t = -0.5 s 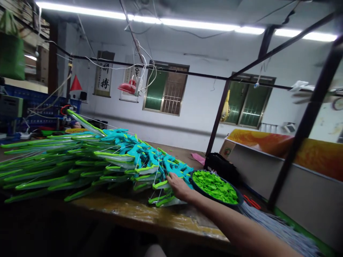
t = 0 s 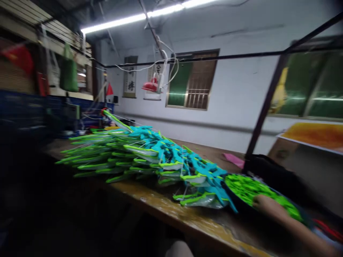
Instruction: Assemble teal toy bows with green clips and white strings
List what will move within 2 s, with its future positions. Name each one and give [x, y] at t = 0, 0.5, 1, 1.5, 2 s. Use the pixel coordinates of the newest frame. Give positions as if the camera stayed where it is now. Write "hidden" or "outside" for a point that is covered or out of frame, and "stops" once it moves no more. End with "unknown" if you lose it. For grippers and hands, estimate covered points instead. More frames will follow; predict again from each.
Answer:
teal toy bow with green tips: hidden [125, 162] [126, 212] [120, 222] [128, 226]
small green plastic clip: hidden hidden [156, 221] [140, 231] [124, 231]

